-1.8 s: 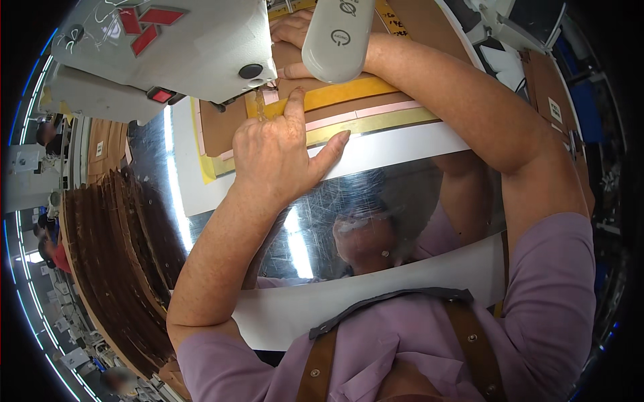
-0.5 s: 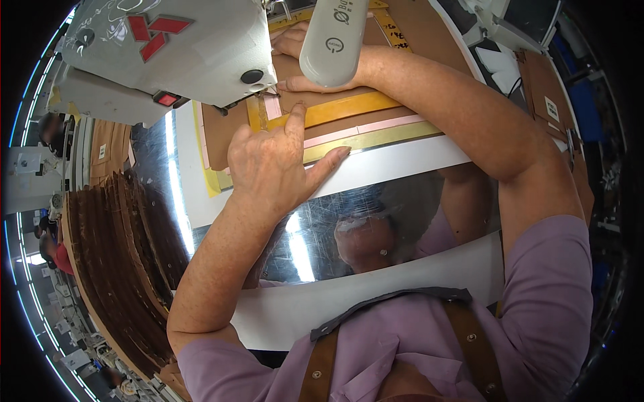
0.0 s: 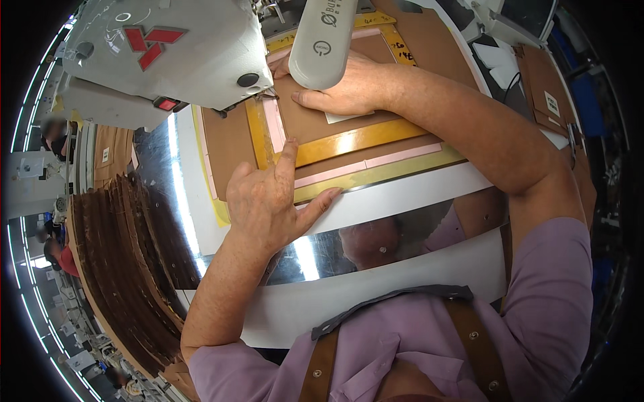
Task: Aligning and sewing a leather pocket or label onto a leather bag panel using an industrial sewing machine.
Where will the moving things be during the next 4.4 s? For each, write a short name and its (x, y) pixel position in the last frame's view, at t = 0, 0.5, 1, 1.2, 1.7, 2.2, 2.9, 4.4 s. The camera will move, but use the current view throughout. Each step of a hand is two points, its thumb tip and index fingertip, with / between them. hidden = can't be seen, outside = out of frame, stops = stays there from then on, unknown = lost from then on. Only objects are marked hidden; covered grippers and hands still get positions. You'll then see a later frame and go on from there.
brown leather panel with labeled pocket: (337, 111) (349, 134) (349, 136) (347, 130) (369, 116) (347, 123) (335, 129) (269, 159)
left hand: (332, 192)/(291, 142) (339, 234)/(301, 175) (335, 196)/(314, 150) (334, 154)/(310, 110) (352, 155)/(319, 98) (349, 156)/(325, 99) (329, 163)/(310, 106) (225, 185)/(214, 143)
right hand: (301, 96)/(283, 73) (306, 128)/(294, 102) (313, 142)/(306, 109) (343, 147)/(335, 103) (375, 129)/(384, 76) (356, 137)/(367, 85) (347, 134)/(350, 81) (289, 162)/(297, 114)

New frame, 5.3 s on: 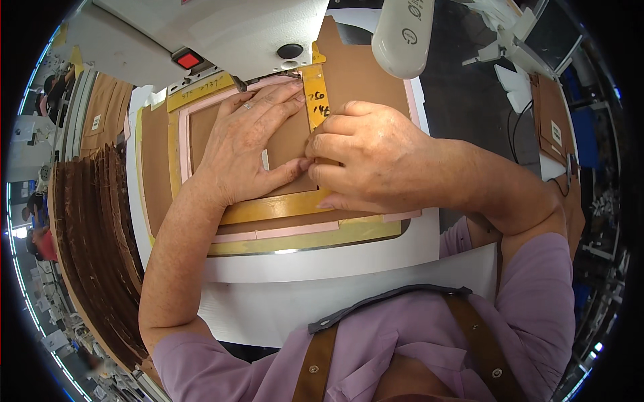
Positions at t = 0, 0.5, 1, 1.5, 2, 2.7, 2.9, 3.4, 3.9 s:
brown leather panel with labeled pocket: (282, 149) (290, 148) (292, 147) (285, 153) (278, 159) (283, 147) (284, 145) (283, 143) (286, 136)
left hand: (301, 161)/(301, 97) (300, 164)/(301, 103) (301, 162)/(303, 102) (298, 165)/(297, 110) (286, 164)/(292, 115) (287, 183)/(299, 149) (289, 183)/(300, 143) (288, 183)/(300, 138) (290, 160)/(299, 108)
right hand: (337, 195)/(328, 171) (349, 60)/(374, 45) (350, 62)/(382, 67) (340, 121)/(339, 108) (321, 202)/(317, 191) (334, 205)/(329, 188) (337, 206)/(326, 184) (343, 219)/(324, 186) (325, 200)/(324, 166)

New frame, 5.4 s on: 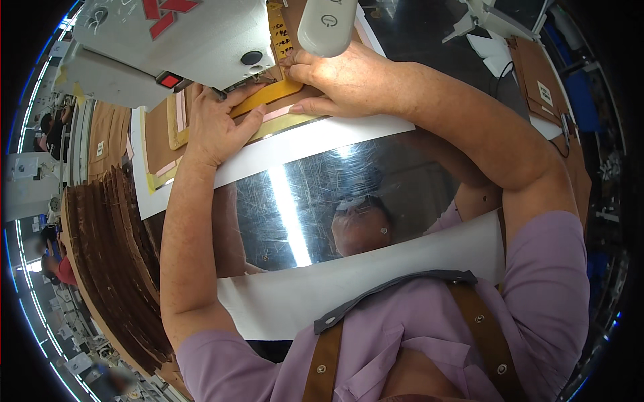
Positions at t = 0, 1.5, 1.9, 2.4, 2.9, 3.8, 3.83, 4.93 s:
brown leather panel with labeled pocket: (264, 78) (336, 52) (345, 50) (410, 44) (393, 46) (563, 166) (570, 168) (564, 217)
left hand: (262, 113)/(259, 86) (250, 213)/(196, 175) (259, 217)/(203, 181) (298, 230)/(243, 187) (282, 244)/(223, 204) (545, 246)/(551, 238) (560, 249)/(568, 242) (472, 247)/(465, 205)
right hand: (297, 107)/(295, 75) (461, 78)/(463, 56) (486, 85)/(476, 72) (540, 96)/(523, 92) (537, 102)/(521, 101) (619, 218)/(609, 204) (622, 210)/(614, 197) (557, 89)/(557, 87)

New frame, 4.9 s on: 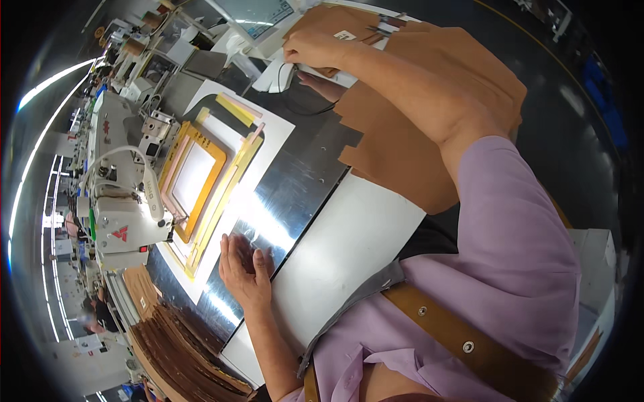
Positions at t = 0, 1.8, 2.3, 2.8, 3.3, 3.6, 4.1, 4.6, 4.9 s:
plain brown leather panel: (177, 391) (177, 391) (177, 391) (177, 391) (177, 391) (193, 397) (185, 393) (274, 283) (288, 265)
left hand: (259, 249)/(236, 235) (195, 258)/(190, 257) (213, 253)/(191, 242) (209, 256)/(187, 251) (202, 297)/(182, 295) (158, 369)/(162, 375) (162, 399)/(162, 399) (251, 365)/(243, 356) (234, 311)/(212, 302)
right hand: (285, 65)/(289, 59) (226, 243)/(211, 213) (220, 240)/(208, 206) (217, 242)/(208, 205) (222, 254)/(216, 211) (219, 229)/(218, 191) (209, 235)/(205, 213) (199, 272)/(209, 282) (195, 232)/(208, 244)

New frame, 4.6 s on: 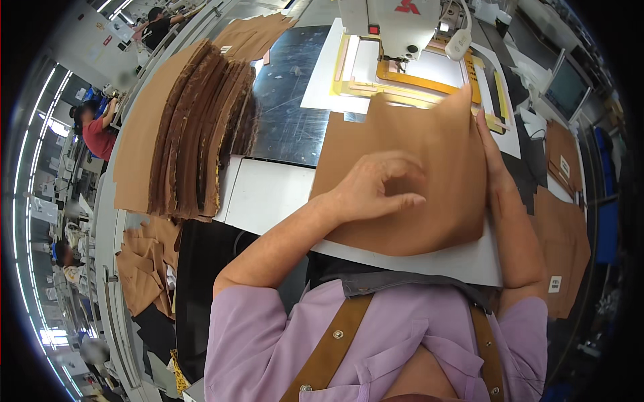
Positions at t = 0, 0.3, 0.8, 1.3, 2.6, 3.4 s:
plain brown leather panel: (402, 176) (418, 182) (422, 187) (410, 182) (423, 87) (428, 81)
left hand: (412, 198)/(413, 182) (402, 146)/(396, 117) (407, 122)/(392, 96) (407, 93)/(401, 84) (392, 34)/(382, 28) (401, 72)/(387, 49)
right hand: (475, 109)/(441, 115) (527, 115)/(489, 114) (509, 138)/(515, 135) (489, 123)/(494, 122) (489, 32)/(490, 34) (502, 105)/(510, 92)

